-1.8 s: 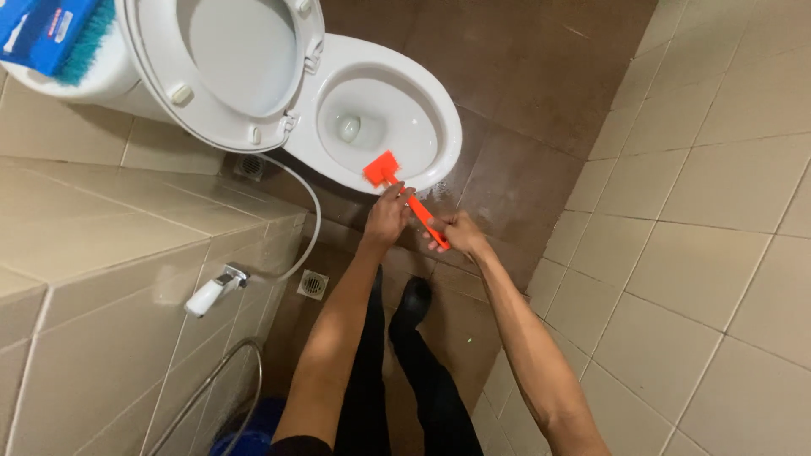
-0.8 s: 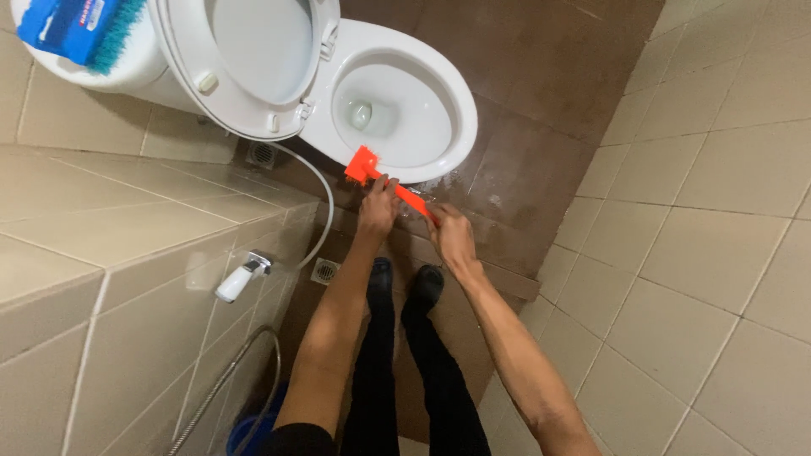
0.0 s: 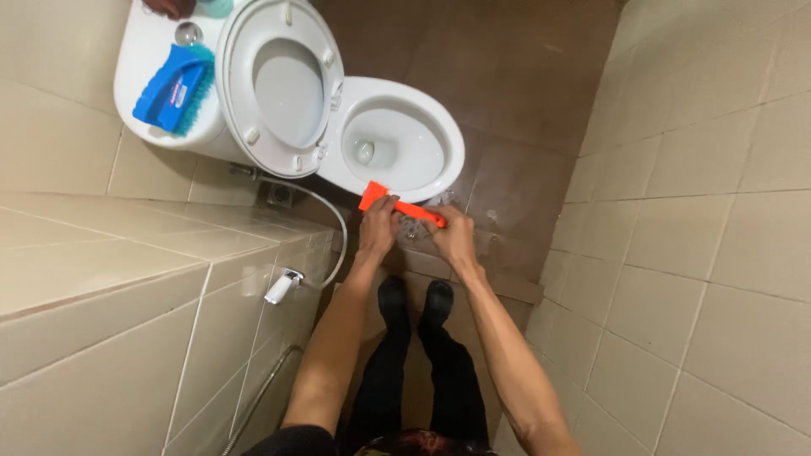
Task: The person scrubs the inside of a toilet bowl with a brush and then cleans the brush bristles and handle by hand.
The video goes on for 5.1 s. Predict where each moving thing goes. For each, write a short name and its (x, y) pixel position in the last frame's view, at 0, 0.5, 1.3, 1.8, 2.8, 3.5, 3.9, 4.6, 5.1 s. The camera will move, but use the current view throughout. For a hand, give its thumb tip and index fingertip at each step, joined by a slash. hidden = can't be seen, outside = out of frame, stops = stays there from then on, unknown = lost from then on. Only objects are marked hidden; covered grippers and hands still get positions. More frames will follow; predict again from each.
orange scrub brush: (398, 206) (414, 215) (457, 161) (469, 137) (366, 26) outside outside outside outside
left hand: (397, 215)/(395, 196) (413, 221)/(408, 203) (452, 168)/(446, 141) (463, 147)/(454, 115) (375, 58)/(354, 15) (392, 6)/outside outside outside outside
right hand: (423, 222)/(427, 206) (460, 221)/(463, 209) (554, 146)/(549, 140) (565, 124)/(561, 124) (440, 51)/(439, 51) (453, 13)/(434, 1) (437, 4)/outside outside outside

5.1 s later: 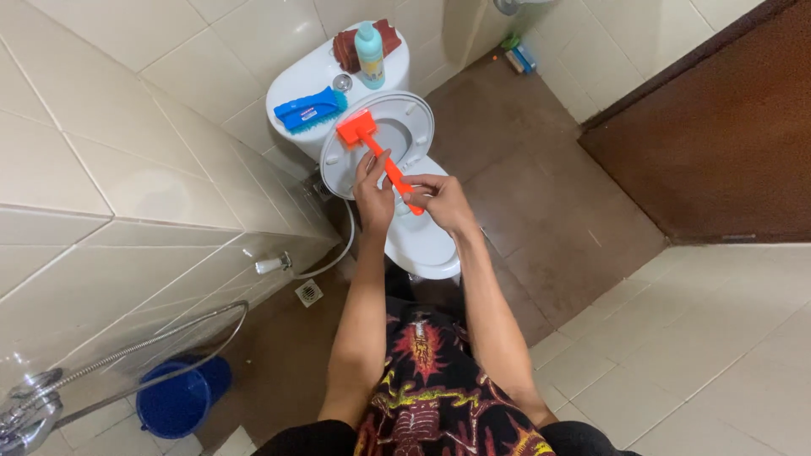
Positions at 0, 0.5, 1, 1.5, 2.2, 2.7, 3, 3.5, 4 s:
orange scrub brush: (381, 157) (388, 149) (385, 145) (364, 150) (373, 151) (373, 150) (363, 154) (359, 154) (371, 138)
left hand: (388, 180)/(389, 151) (384, 159)/(391, 142) (384, 158)/(389, 144) (368, 167)/(361, 149) (371, 156)/(366, 143) (374, 165)/(380, 140) (360, 166)/(368, 146) (355, 169)/(363, 150) (369, 152)/(378, 131)
right hand: (407, 199)/(403, 181) (413, 183)/(405, 176) (409, 200)/(401, 178) (387, 205)/(381, 184) (390, 201)/(386, 178) (394, 198)/(384, 176) (385, 200)/(372, 182) (382, 201)/(367, 183) (389, 179)/(379, 165)

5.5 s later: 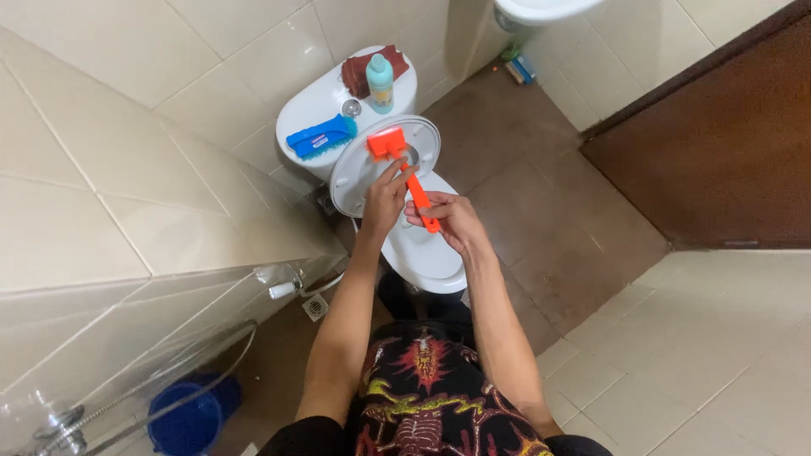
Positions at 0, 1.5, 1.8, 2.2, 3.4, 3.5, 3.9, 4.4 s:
orange scrub brush: (408, 176) (392, 178) (405, 174) (417, 177) (385, 192) (383, 193) (374, 202) (375, 196)
left hand: (401, 186)/(415, 167) (385, 181)/(393, 163) (399, 176)/(409, 161) (411, 179)/(422, 163) (380, 200)/(388, 183) (378, 202)/(387, 186) (367, 209)/(375, 193) (370, 203)/(377, 186)
right hand: (425, 210)/(415, 197) (413, 198)/(401, 194) (426, 194)/(415, 189) (434, 201)/(423, 194) (407, 223)/(397, 214) (406, 224)/(396, 215) (398, 228)/(388, 222) (397, 221)/(387, 215)

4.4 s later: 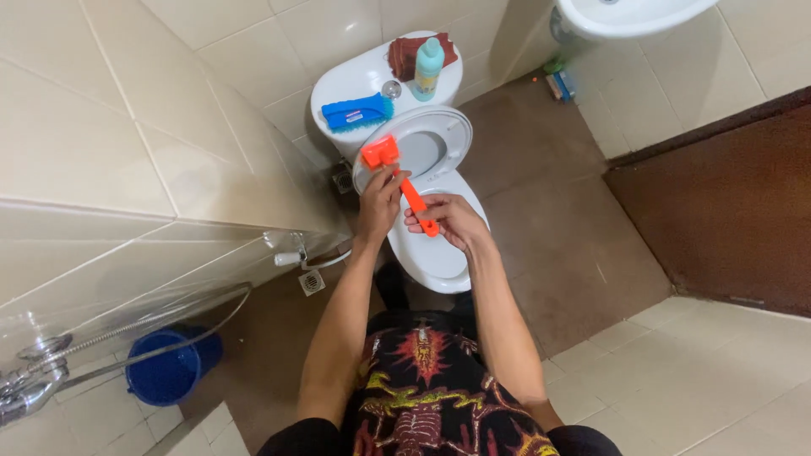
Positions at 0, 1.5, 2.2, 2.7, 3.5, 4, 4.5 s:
orange scrub brush: (403, 182) (479, 159) (449, 161) (422, 174) (395, 191) (408, 177) (444, 163)
left hand: (395, 189)/(407, 173) (467, 169)/(485, 151) (441, 172)/(457, 153) (413, 184)/(427, 166) (387, 201)/(397, 182) (402, 187)/(412, 167) (437, 170)/(449, 154)
right hand: (421, 213)/(412, 204) (487, 188)/(476, 180) (461, 198)/(449, 188) (435, 211)/(423, 201) (410, 221)/(400, 213) (425, 210)/(415, 200) (459, 195)/(447, 184)

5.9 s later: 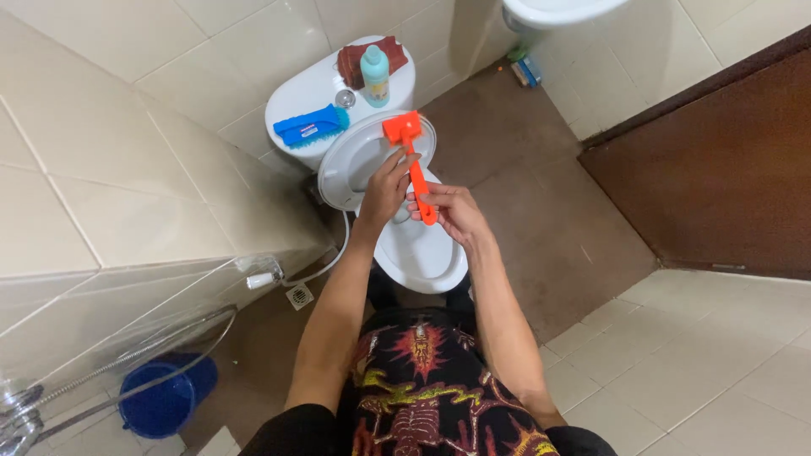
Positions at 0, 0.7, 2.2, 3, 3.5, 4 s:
orange scrub brush: (413, 165) (377, 180) (365, 190) (413, 177) (429, 171) (432, 172)
left hand: (405, 174)/(417, 155) (370, 188)/(379, 171) (362, 200)/(368, 181) (406, 185)/(416, 166) (421, 179)/(432, 162) (423, 184)/(436, 163)
right hand: (426, 195)/(413, 188) (397, 211)/(383, 203) (388, 217)/(376, 208) (430, 207)/(417, 195) (440, 202)/(428, 192) (442, 203)/(430, 195)

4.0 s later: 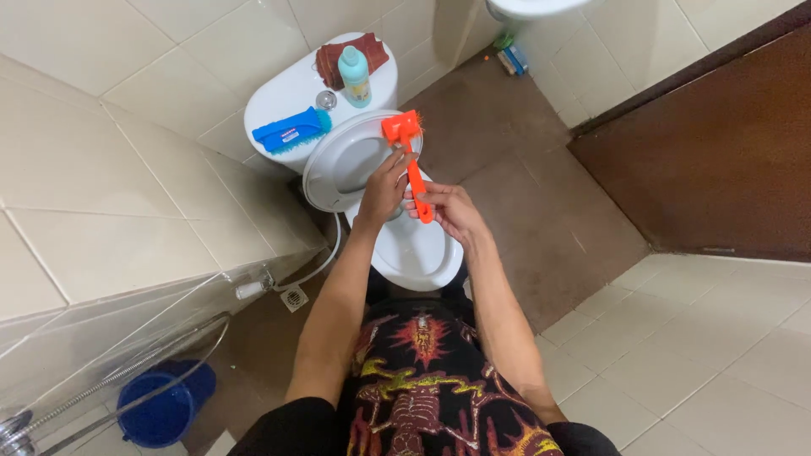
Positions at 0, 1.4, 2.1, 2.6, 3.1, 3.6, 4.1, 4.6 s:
orange scrub brush: (412, 163) (348, 187) (331, 203) (337, 192) (365, 174) (395, 170) (407, 167) (412, 167)
left hand: (404, 176)/(415, 154) (344, 199)/(348, 178) (329, 214)/(330, 193) (334, 205)/(337, 182) (362, 185)/(368, 165) (387, 180)/(398, 159) (400, 177)/(411, 157) (405, 178)/(415, 156)
right hand: (423, 195)/(411, 187) (369, 218)/(356, 210) (352, 226)/(340, 222) (361, 217)/(348, 211) (387, 206)/(374, 196) (413, 201)/(399, 191) (421, 198)/(408, 189) (424, 197)/(411, 187)

